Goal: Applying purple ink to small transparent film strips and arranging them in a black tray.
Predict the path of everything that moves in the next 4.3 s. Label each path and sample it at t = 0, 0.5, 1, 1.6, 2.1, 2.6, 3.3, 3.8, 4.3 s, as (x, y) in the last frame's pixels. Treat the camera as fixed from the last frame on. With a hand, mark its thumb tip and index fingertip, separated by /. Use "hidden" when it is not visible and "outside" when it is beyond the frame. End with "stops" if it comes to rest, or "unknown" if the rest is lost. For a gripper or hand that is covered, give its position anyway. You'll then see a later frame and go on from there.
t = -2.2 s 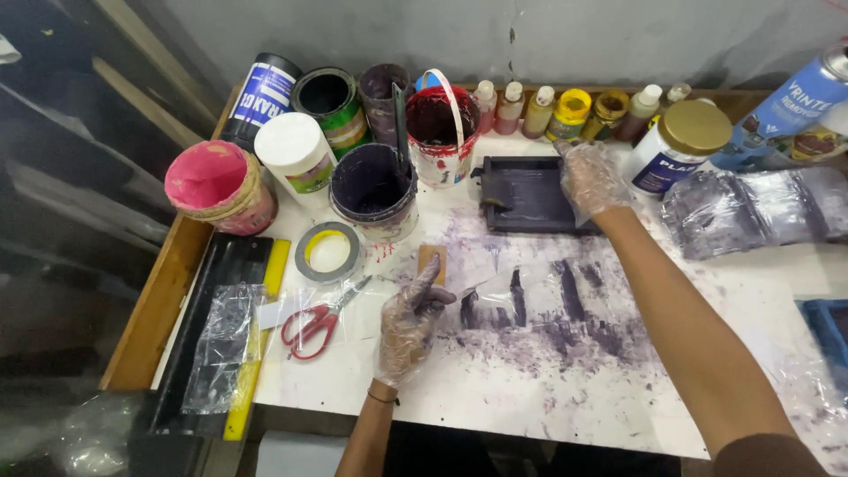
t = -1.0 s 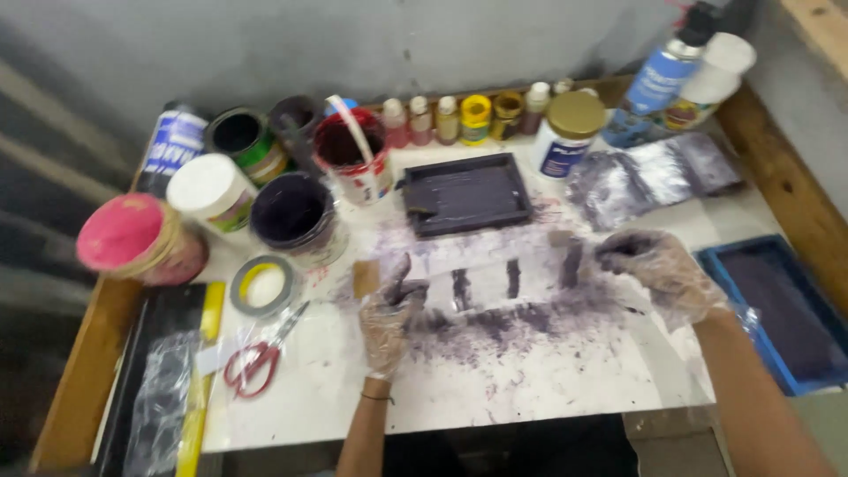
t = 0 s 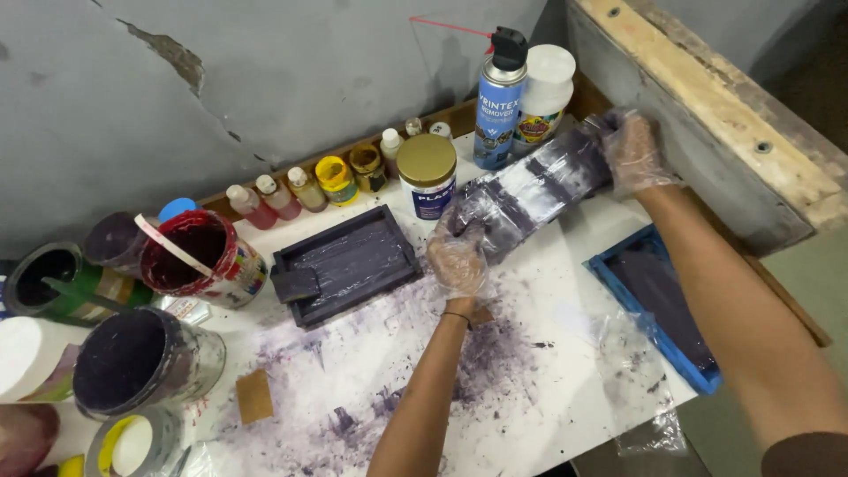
transparent film strip: hidden hidden hidden hidden outside outside (246, 430) (341, 369) (376, 354)
left hand: (482, 219)/(463, 204) (485, 240)/(455, 206) (505, 276)/(494, 224) (331, 379)/(312, 342) outside outside (242, 467)/(209, 446) (314, 439)/(288, 397) (347, 429)/(323, 382)
right hand: (599, 128)/(597, 126) (600, 154)/(603, 156) (628, 189)/(632, 191) (388, 391)/(386, 373) (221, 454)/(210, 428) (224, 450)/(223, 436) (271, 390)/(264, 352) (363, 342)/(358, 304) (416, 327)/(413, 289)

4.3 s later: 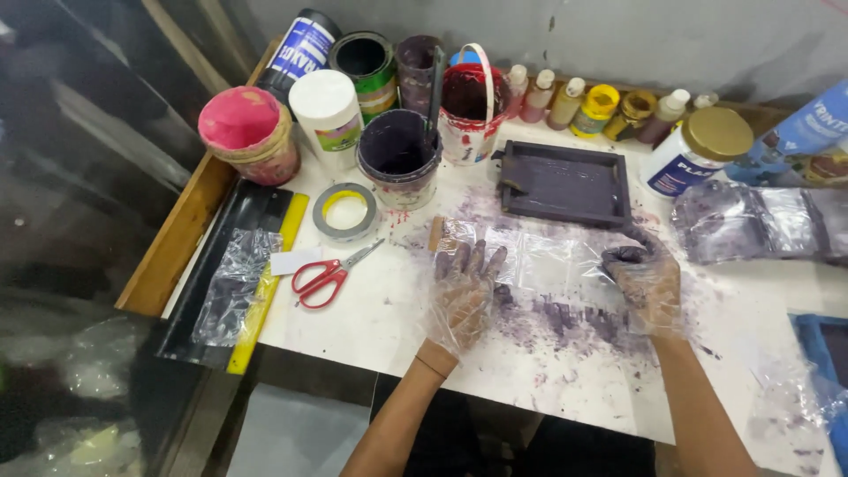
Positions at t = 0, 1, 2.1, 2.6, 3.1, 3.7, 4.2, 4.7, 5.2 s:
transparent film strip: (537, 262) (576, 263) (553, 266) (558, 251) (533, 242) (574, 258) stops
black tray-like screen frame: (564, 186) (564, 186) (564, 186) (564, 186) (567, 189) (515, 238) (503, 261) stops
small ink-stained squeegee: (514, 174) (514, 174) (514, 174) (514, 174) (514, 174) (514, 174) (514, 174) (514, 174) (512, 205)
left hand: (505, 295)/(507, 250) (516, 299)/(518, 257) (493, 288)/(482, 245) (479, 269)/(463, 235) (468, 267)/(462, 233) (455, 269)/(454, 239) (457, 268)/(459, 244) (467, 271)/(468, 245) (466, 279)/(471, 245)
right hand: (602, 258)/(619, 228) (643, 257)/(667, 232) (620, 297)/(614, 268) (635, 230)/(624, 181) (588, 163)/(584, 150) (544, 266)/(549, 253) (531, 289)/(542, 275) (547, 267)/(552, 258) (516, 208)/(516, 187)

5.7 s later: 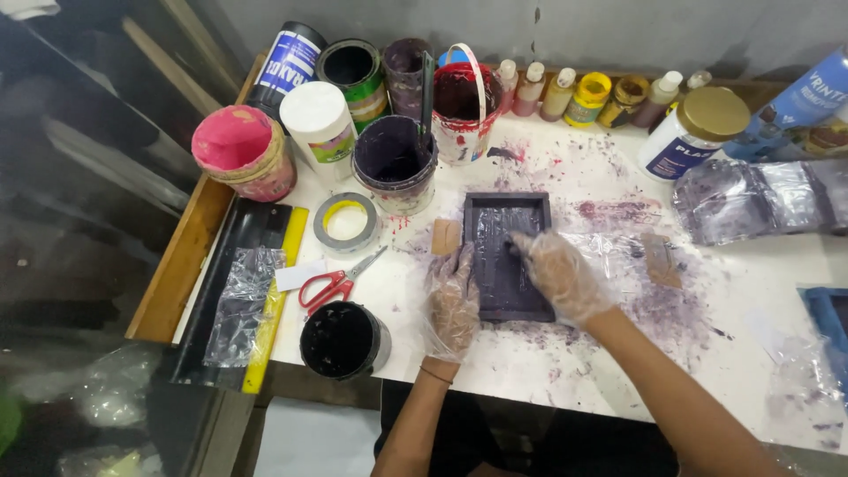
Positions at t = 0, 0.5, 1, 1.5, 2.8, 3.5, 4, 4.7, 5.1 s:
black tray-like screen frame: (509, 257) (512, 255) (514, 256) (510, 256) (513, 259) (509, 256) (493, 255) (467, 267) (498, 260)
small ink-stained squeegee: (519, 249) (509, 214) (505, 213) (509, 271) (533, 190) stops
left hand: (475, 282)/(476, 249) (477, 281)/(477, 251) (474, 283)/(475, 258) (477, 282)/(473, 259) (466, 275)/(451, 247) (475, 260)/(461, 230) (449, 271)/(444, 251) (422, 260)/(416, 283) (455, 258)/(451, 276)
right hand: (531, 258)/(513, 240) (520, 221)/(510, 206) (518, 222)/(511, 216) (529, 291)/(497, 271) (569, 226)/(566, 201) (586, 282)/(586, 242) stops

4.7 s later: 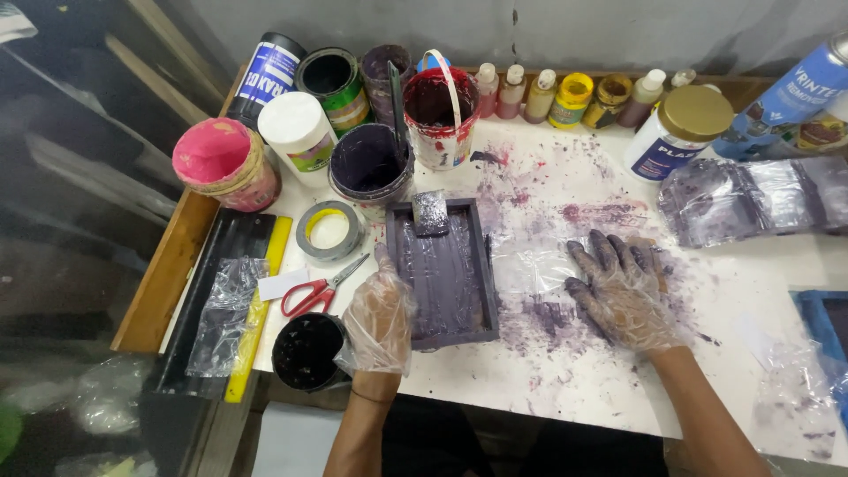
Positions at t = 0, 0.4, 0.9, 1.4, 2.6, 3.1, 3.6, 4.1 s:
black tray-like screen frame: (443, 273) (476, 265) (489, 252) (491, 254) (488, 252) (495, 253) (492, 255) (471, 255)
small ink-stained squeegee: (429, 213) (429, 213) (429, 213) (429, 213) (488, 287) (482, 199) (541, 211) (541, 211)
left hand: (396, 267)/(391, 290) (432, 264)/(429, 282) (444, 247)/(437, 240) (448, 249)/(436, 243) (448, 235)/(445, 247) (453, 253)/(446, 249) (458, 263)/(444, 236) (437, 266)/(429, 246)
right hand: (567, 286)/(569, 248) (568, 285)/(570, 248) (569, 286)/(568, 246) (590, 252)/(579, 232) (505, 300)/(487, 289) (488, 196)/(483, 180) (584, 275)/(584, 238) (591, 285)/(590, 246)

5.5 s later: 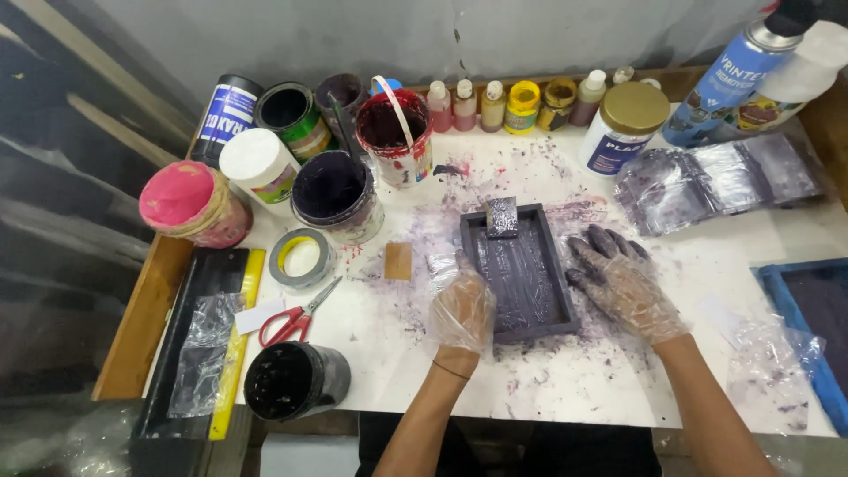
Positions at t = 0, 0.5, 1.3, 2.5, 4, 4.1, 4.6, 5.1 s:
small ink-stained squeegee: (501, 217) (501, 217) (501, 217) (527, 318) (507, 219) (508, 221) (539, 221) (539, 221)
left hand: (445, 287)/(452, 264) (476, 279)/(471, 280) (477, 292)/(474, 281) (474, 291)/(474, 273) (479, 287)/(476, 266) (478, 285)/(477, 264) (442, 294)/(440, 255) (441, 296)/(442, 258)
right hand: (580, 297)/(566, 263) (580, 284)/(570, 243) (578, 237)/(575, 207) (533, 327)/(522, 312) (507, 220)/(499, 204) (509, 218)/(501, 193) (541, 275)/(554, 259) (551, 266)/(570, 259)

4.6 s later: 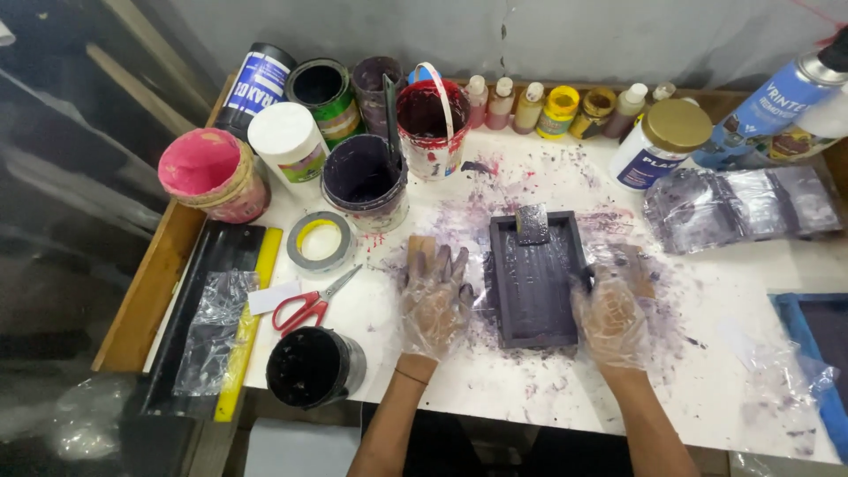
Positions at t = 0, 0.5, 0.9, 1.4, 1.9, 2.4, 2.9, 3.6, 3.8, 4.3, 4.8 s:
black tray-like screen frame: (539, 280) (550, 275) (635, 266) (596, 283) (576, 280) (572, 280) (572, 279) (579, 281) stops
small ink-stained squeegee: (533, 224) (533, 224) (533, 224) (533, 224) (533, 224) (533, 224) (533, 224) (568, 224) (575, 215) (575, 246) (574, 333)
left hand: (472, 288)/(473, 248) (467, 290)/(472, 251) (458, 280)/(456, 248) (447, 277)/(449, 246) (446, 282)/(450, 247) (447, 280)/(449, 246) (444, 276)/(450, 246) (523, 341)/(556, 321) (536, 352)/(555, 324) (539, 340)/(556, 323) (540, 346)/(559, 334)
right hand: (572, 277)/(587, 262) (577, 270)/(597, 264) (676, 269)/(690, 270) (634, 284)/(645, 282) (609, 284)/(622, 284) (607, 288)/(618, 282) (606, 285)/(621, 280) (584, 231)/(569, 198) (579, 220)/(564, 203) (596, 257)/(561, 237) (614, 342)/(564, 313)

